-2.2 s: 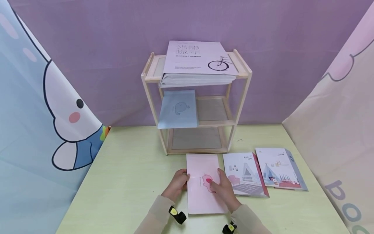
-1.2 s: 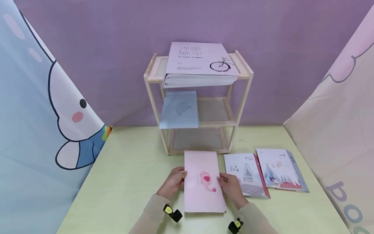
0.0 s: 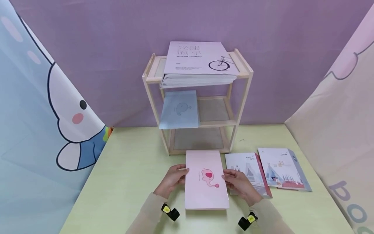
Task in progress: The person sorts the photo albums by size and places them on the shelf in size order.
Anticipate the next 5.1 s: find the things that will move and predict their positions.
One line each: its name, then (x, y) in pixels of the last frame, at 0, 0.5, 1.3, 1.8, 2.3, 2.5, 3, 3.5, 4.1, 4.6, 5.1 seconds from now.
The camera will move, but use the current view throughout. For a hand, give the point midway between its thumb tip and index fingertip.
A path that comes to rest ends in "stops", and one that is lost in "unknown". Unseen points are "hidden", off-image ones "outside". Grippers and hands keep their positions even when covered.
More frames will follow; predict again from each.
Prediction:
pink elephant photo album: (205, 178) (207, 180) (207, 180) (208, 178) (208, 177) (207, 176) (209, 173) (209, 172) (209, 168) (211, 165) (211, 161)
left hand: (188, 169) (189, 171) (188, 171) (189, 168) (189, 167) (188, 166) (188, 163) (188, 161) (188, 158) (187, 155) (187, 149)
right hand: (222, 174) (223, 176) (224, 176) (226, 175) (227, 173) (227, 171) (227, 170) (228, 168) (229, 163) (230, 160) (231, 156)

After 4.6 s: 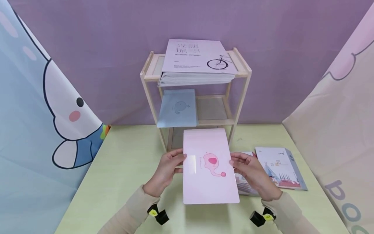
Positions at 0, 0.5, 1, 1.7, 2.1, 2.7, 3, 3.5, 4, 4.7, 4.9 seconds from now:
pink elephant photo album: (208, 164) (209, 160) (209, 149) (210, 134) (208, 127) (206, 120) (204, 115) (204, 111) (202, 107) (203, 105) (203, 104)
left hand: (185, 154) (185, 148) (185, 139) (187, 125) (187, 119) (186, 110) (185, 107) (185, 102) (185, 99) stops
right hand: (228, 160) (229, 155) (229, 144) (230, 129) (228, 123) (225, 115) (223, 112) (220, 108) (217, 107) (214, 104) (214, 103)

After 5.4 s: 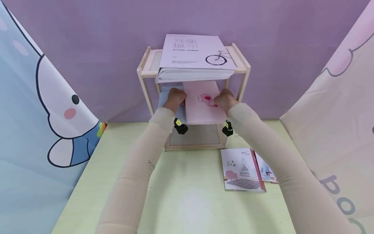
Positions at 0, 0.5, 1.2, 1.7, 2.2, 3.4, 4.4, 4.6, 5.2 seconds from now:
left hand: (183, 97) (185, 98) (189, 96) (191, 96) (191, 99) (192, 95) (191, 98) stops

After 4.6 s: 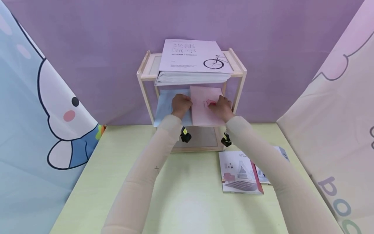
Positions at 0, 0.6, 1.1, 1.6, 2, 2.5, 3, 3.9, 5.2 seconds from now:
left hand: (189, 101) (190, 102) (191, 104) (192, 106) (194, 109) (194, 113) (195, 120) (199, 133) (205, 149)
right hand: (214, 101) (213, 102) (212, 106) (212, 111) (214, 114) (220, 120) (226, 124) (230, 133) (230, 151)

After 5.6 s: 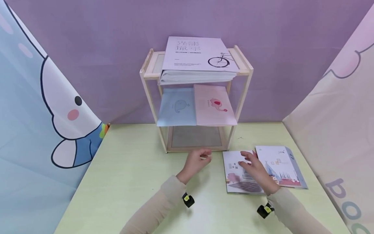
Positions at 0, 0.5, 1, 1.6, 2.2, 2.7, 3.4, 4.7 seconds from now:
left hand: (211, 155) (214, 161) (216, 167) (219, 173) (223, 176) (226, 176) (228, 179) (230, 178)
right hand: (239, 157) (245, 160) (250, 163) (254, 163) (254, 168) (251, 171) stops

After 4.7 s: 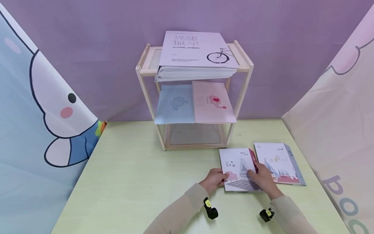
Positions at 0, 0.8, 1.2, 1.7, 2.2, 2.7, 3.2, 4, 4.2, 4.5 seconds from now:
white album with red spine: (241, 170) (239, 169) (238, 169) (236, 169) (232, 170) (228, 172) (224, 173) (216, 174) (215, 173) (212, 171)
left hand: (229, 175) (225, 175) (224, 174) (222, 174) (217, 175) (213, 176) (209, 177) (201, 176) (200, 175) (196, 173)
right hand: (250, 167) (252, 166) (252, 168) (251, 169) (246, 170) (242, 172) (239, 174) (231, 176) (229, 175) (226, 171)

